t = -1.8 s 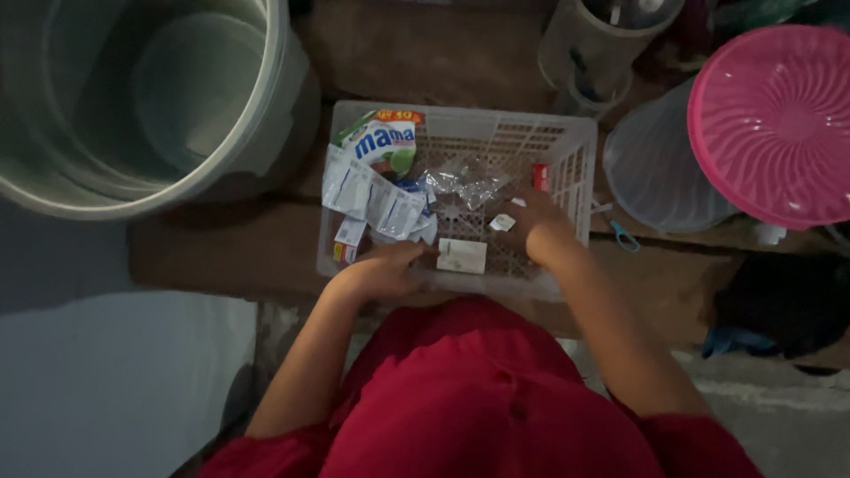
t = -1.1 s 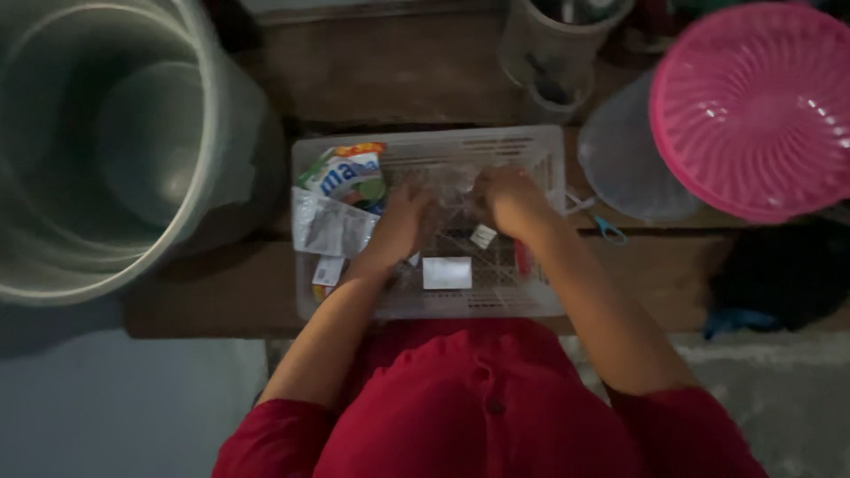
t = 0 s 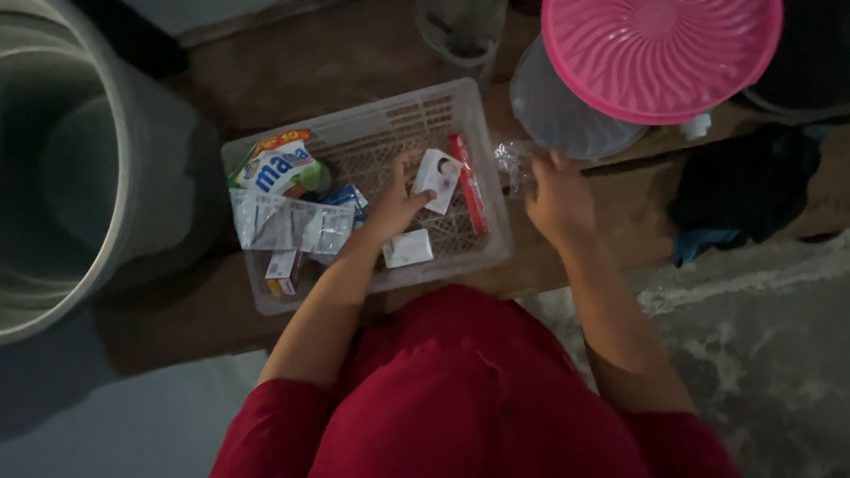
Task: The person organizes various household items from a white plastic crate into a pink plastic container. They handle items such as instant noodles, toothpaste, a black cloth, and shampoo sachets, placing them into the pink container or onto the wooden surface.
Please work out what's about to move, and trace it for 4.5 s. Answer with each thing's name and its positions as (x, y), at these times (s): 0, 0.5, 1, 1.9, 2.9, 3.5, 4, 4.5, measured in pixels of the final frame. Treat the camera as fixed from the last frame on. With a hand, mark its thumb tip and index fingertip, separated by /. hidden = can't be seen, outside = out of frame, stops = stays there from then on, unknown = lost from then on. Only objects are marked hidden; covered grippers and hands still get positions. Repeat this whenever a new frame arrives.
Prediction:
crumpled clear plastic wrapper: (518, 163) (542, 173) stops
small white soap box: (437, 179) (435, 208) (434, 191) (435, 163) (672, 50) (668, 43) (708, 26) (708, 26)
white soap box with a woman's face: (408, 248) (408, 248) (411, 250) (426, 187) (674, 78) (654, 68) (670, 61) (670, 61)
left hand: (434, 195)/(418, 150) (416, 215)/(407, 162) (406, 260)/(418, 230) (387, 184)/(406, 157) (619, 71)/(617, 71) (599, 83)/(582, 62) (375, 76)/(347, 39) (262, 221)/(239, 204)
right hand: (532, 189)/(537, 164) (452, 219)/(420, 185) (449, 206)/(427, 175) (436, 195)/(433, 146) (719, 97)/(787, 62) (669, 103)/(806, 7) (511, 99)/(558, 13) (361, 197)/(336, 159)

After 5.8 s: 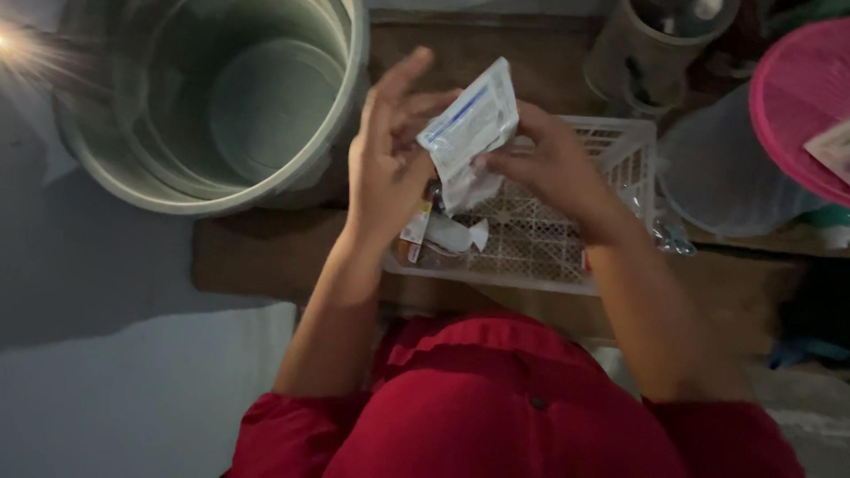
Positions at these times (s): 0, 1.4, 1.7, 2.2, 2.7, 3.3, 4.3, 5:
bunch of silver and blue sachets: (469, 135) (820, 164) outside outside outside stops
clear oval plastic case: (446, 235) (446, 235) (446, 235) (446, 235) (446, 235) hidden (563, 200) (545, 259)
small white and yellow packet scrap: (478, 235) (478, 235) (478, 235) (478, 235) (478, 235) (478, 235) (491, 237) (526, 224)
left hand: (431, 143)/(424, 55) outside/(837, 143) outside outside (758, 122)/(754, 85) (485, 238)/(484, 224) (520, 216)/(512, 209) (518, 216)/(520, 210)
right hand: (481, 169)/(482, 118) outside outside outside outside (550, 239)/(553, 210) (570, 215)/(601, 179) (568, 279)/(557, 237)

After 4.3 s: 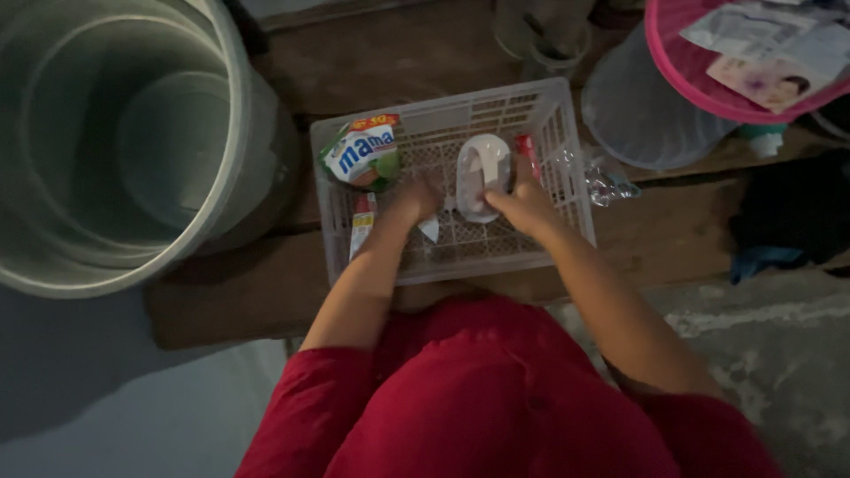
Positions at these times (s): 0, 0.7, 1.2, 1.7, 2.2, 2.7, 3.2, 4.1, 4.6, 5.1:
long red toothbrush pack: (529, 162) (529, 162) (529, 162) (529, 162) (518, 179) (524, 155) (599, 137) outside (839, 5) (839, 5)
clear oval plastic case: (483, 177) (487, 236) (504, 228) stops
small white and yellow packet scrap: (429, 228) (460, 207) (567, 161) (600, 179) stops
left hand: (449, 202)/(441, 195) (449, 201)/(450, 194) (544, 151)/(549, 137) (526, 165)/(527, 149) (526, 182)/(528, 186) (514, 163)/(529, 160) (572, 134)/(609, 146) (682, 50)/(686, 47) (609, 70)/(610, 58) (377, 169)/(370, 164)
right hand: (487, 194)/(510, 150) (509, 252)/(489, 214) (576, 152)/(583, 139) (645, 172)/(650, 158) (626, 170)/(631, 155) (578, 149)/(584, 123) (663, 108)/(645, 98) outside outside (511, 159)/(505, 151)

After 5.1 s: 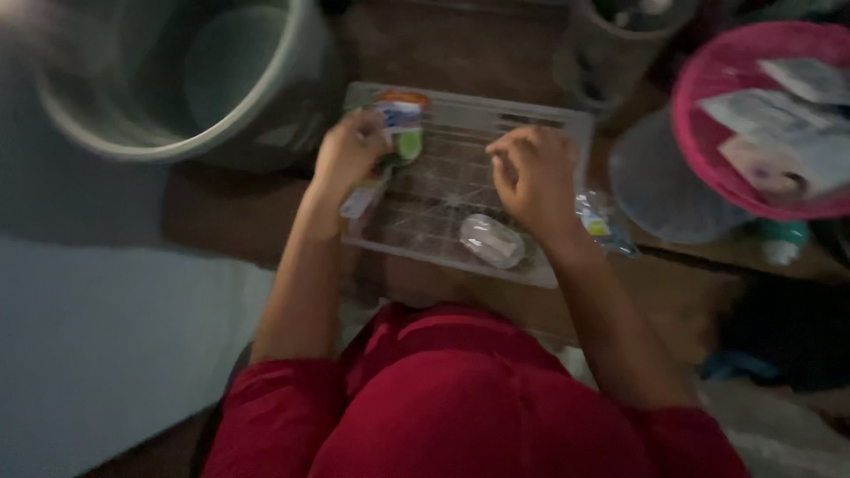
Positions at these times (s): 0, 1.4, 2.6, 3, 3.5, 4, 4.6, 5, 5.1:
green and white Mama pouch: (400, 126) (417, 129) (760, 292) (711, 288) (706, 291) (681, 276) stops
Pepsodent toothpaste box: (361, 198) (480, 186) (764, 332) (722, 334) (697, 302) stops
clear oval plastic case: (493, 240) (493, 240) (493, 240) (493, 240) (493, 240) (493, 240) (488, 234) (505, 220) (516, 202)
left hand: (386, 137)/(383, 132) (395, 119)/(393, 106) (766, 291)/(761, 286) (729, 280)/(734, 276) (710, 282)/(741, 270) (608, 205)/(640, 188) (480, 229)/(488, 216) (491, 212)/(494, 210) (500, 184)/(503, 180)
right hand: (497, 161)/(493, 152) (458, 203)/(474, 174) (763, 317)/(809, 306) (726, 321)/(749, 326) (708, 283)/(718, 281) (705, 254)/(716, 248) (491, 253)/(504, 248) (493, 252)/(501, 246) (502, 234)/(505, 230)

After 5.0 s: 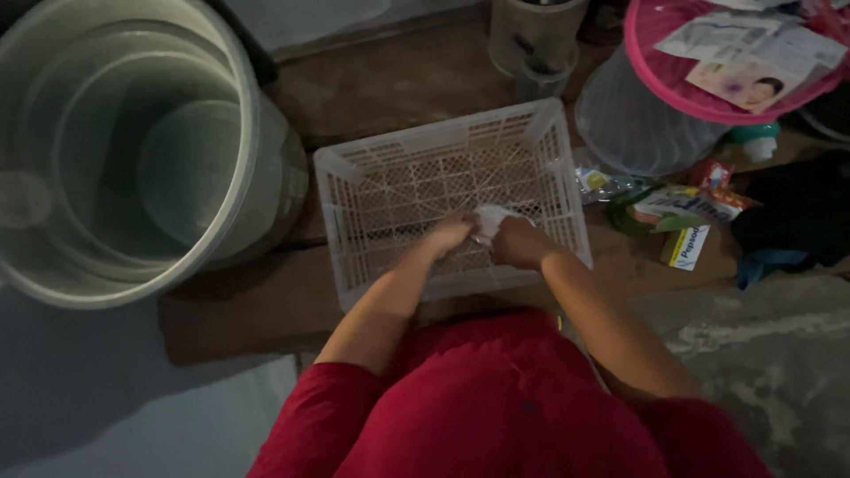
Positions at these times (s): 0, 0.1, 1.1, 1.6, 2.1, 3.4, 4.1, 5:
white plastic crate: (452, 206) (452, 206) (452, 206) (452, 206) (452, 206) (452, 206) (479, 189) (467, 182)
clear oval plastic case: (494, 223) (500, 204) (762, 232) (739, 221) stops
black cloth with blue trim: (793, 215) (793, 215) (793, 215) (793, 215) (796, 227) (517, 128) (534, 168) (507, 230)
left hand: (478, 220)/(478, 216) (476, 193)/(476, 186) (786, 217)/(792, 195) outside outside/(844, 197) (363, 222)/(341, 203) (381, 223)/(373, 209) (375, 214)/(364, 201)
right hand: (496, 258)/(501, 249) (501, 240)/(501, 235) (759, 250)/(755, 245) (813, 246)/outside outside (507, 149)/(538, 74) (526, 176)/(536, 148) (485, 237)/(491, 231)

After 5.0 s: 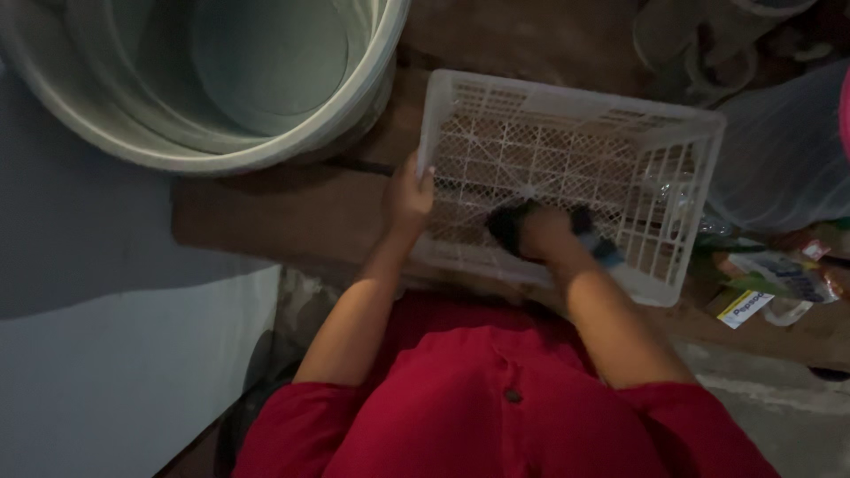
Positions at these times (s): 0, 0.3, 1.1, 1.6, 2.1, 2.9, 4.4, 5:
white plastic crate: (564, 186) (565, 189) (549, 195) (541, 196) (551, 184) stops
black cloth with blue trim: (538, 231) (457, 206) (511, 276) (689, 229) (596, 182) (446, 153) (661, 253) outside
left hand: (430, 168)/(422, 146) (407, 159)/(419, 147) (422, 168)/(414, 144) (416, 164)/(413, 141) (423, 170)/(416, 132) (418, 176)/(411, 147) (453, 152)/(426, 106) outside
right hand: (525, 237)/(533, 232) (477, 202)/(471, 157) (532, 306)/(511, 281) (670, 247)/(693, 212) (570, 210)/(618, 156) (441, 156)/(451, 107) (664, 278)/(653, 246) outside

